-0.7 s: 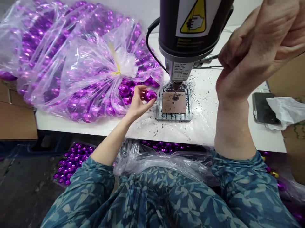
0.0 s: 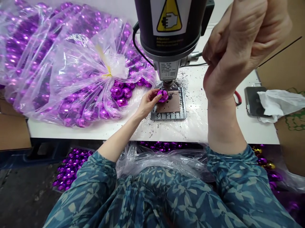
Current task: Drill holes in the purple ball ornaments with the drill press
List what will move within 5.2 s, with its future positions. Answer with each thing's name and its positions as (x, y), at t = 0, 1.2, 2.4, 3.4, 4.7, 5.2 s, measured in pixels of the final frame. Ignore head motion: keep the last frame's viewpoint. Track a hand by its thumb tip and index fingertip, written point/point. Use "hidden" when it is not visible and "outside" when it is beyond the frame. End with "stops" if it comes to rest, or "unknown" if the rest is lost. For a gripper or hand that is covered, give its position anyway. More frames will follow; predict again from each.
purple ball ornament: (163, 96) (168, 99) (166, 130) hidden hidden hidden
purple ball ornament: hidden hidden hidden (144, 88) (168, 99) (169, 98)
left hand: (161, 95)/(161, 91) (171, 103)/(168, 92) (171, 134)/(165, 126) (148, 93)/(145, 85) (171, 104)/(165, 93) (171, 104)/(165, 94)

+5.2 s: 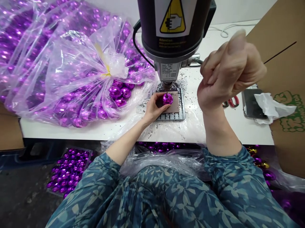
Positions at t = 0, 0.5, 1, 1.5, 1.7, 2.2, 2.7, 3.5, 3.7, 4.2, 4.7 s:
drill press feed lever: (199, 61) (198, 66) (199, 60) (202, 49) (202, 49) (201, 47) (200, 48) (202, 52) (202, 52) (200, 57) (198, 63)
purple ball ornament: (168, 99) (168, 99) (168, 99) (157, 150) (154, 154) hidden hidden hidden hidden hidden hidden
purple ball ornament: hidden hidden hidden hidden hidden (139, 80) (146, 95) (163, 96) (165, 98) (167, 99) (168, 100)
left hand: (171, 105)/(165, 95) (171, 105)/(165, 95) (171, 105)/(165, 95) (160, 161)/(166, 154) (156, 151)/(162, 145) (147, 84)/(143, 78) (138, 89)/(148, 89) (164, 99)/(159, 92) (167, 101)/(161, 93) (171, 105)/(166, 94) (170, 106)/(166, 94)
right hand: (238, 45)/(221, 80) (210, 75)/(207, 91) (234, 21)/(217, 73) outside/(238, 4) outside/(236, 9) unknown

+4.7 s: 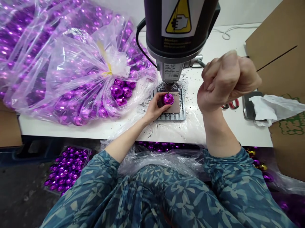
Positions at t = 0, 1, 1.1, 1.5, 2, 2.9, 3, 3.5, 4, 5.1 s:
drill press feed lever: (202, 63) (204, 50) (203, 51) (204, 49) (205, 51) (206, 54) (206, 53) (201, 61) (201, 65) (199, 57)
purple ball ornament: (169, 99) (161, 145) (153, 153) hidden hidden hidden hidden hidden hidden hidden
purple ball ornament: hidden hidden hidden hidden (148, 92) (168, 99) (168, 99) (169, 99) (169, 99) (150, 150)
left hand: (171, 105)/(167, 94) (164, 149)/(166, 140) (158, 151)/(160, 145) (133, 93)/(133, 89) (141, 88)/(150, 90) (169, 105)/(165, 93) (170, 106)/(166, 93) (170, 106)/(167, 93) (170, 106)/(167, 93) (157, 158)/(155, 144)

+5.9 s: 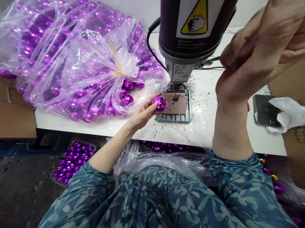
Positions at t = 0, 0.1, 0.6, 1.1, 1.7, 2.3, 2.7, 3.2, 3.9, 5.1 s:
drill press feed lever: (215, 59) (216, 59) (218, 60) (218, 61) (215, 64) (212, 68) (212, 71) (216, 57) (215, 55) (221, 59)
purple ball ornament: (160, 104) (163, 107) (168, 98) (173, 100) (175, 101) (175, 101) (175, 101) (162, 144) hidden hidden
purple ball ornament: hidden hidden hidden hidden hidden hidden hidden hidden (143, 82) (170, 100)
left hand: (156, 104)/(161, 95) (157, 104)/(166, 99) (169, 101)/(167, 91) (176, 106)/(171, 94) (179, 108)/(173, 95) (178, 108)/(173, 95) (178, 108)/(173, 95) (170, 151)/(165, 139) (146, 90)/(143, 79) (173, 106)/(169, 94)
right hand: (294, 2)/(230, 22) (295, 3)/(231, 28) unknown

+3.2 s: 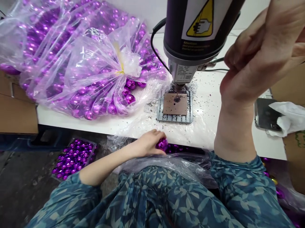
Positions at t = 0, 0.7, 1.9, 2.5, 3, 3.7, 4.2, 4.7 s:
drill press feed lever: (219, 60) (218, 58) (225, 62) (222, 62) (217, 68) (214, 72) (221, 60) (219, 59)
purple ball ornament: hidden (145, 82) (171, 101) (176, 101) (176, 102) (176, 101) (170, 122) hidden
left hand: (169, 152)/(166, 139) (147, 89)/(145, 79) (174, 107)/(170, 95) (177, 108)/(175, 95) (177, 108)/(174, 96) (178, 109)/(174, 96) (175, 130)/(170, 119) (139, 89)/(136, 84)

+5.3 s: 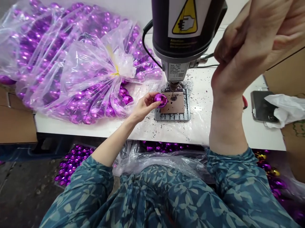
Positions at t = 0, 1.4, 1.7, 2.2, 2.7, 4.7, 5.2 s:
drill press feed lever: (210, 56) (213, 58) (214, 58) (214, 58) (207, 63) (206, 54) (208, 56)
purple ball ornament: (161, 100) (169, 98) (170, 98) (172, 100) (173, 100) hidden hidden
purple ball ornament: hidden hidden hidden hidden hidden (131, 86) (157, 100)
left hand: (160, 102)/(158, 94) (171, 102)/(168, 92) (172, 103)/(168, 93) (175, 106)/(170, 94) (177, 106)/(171, 94) (134, 89)/(129, 82) (155, 98)/(155, 94)

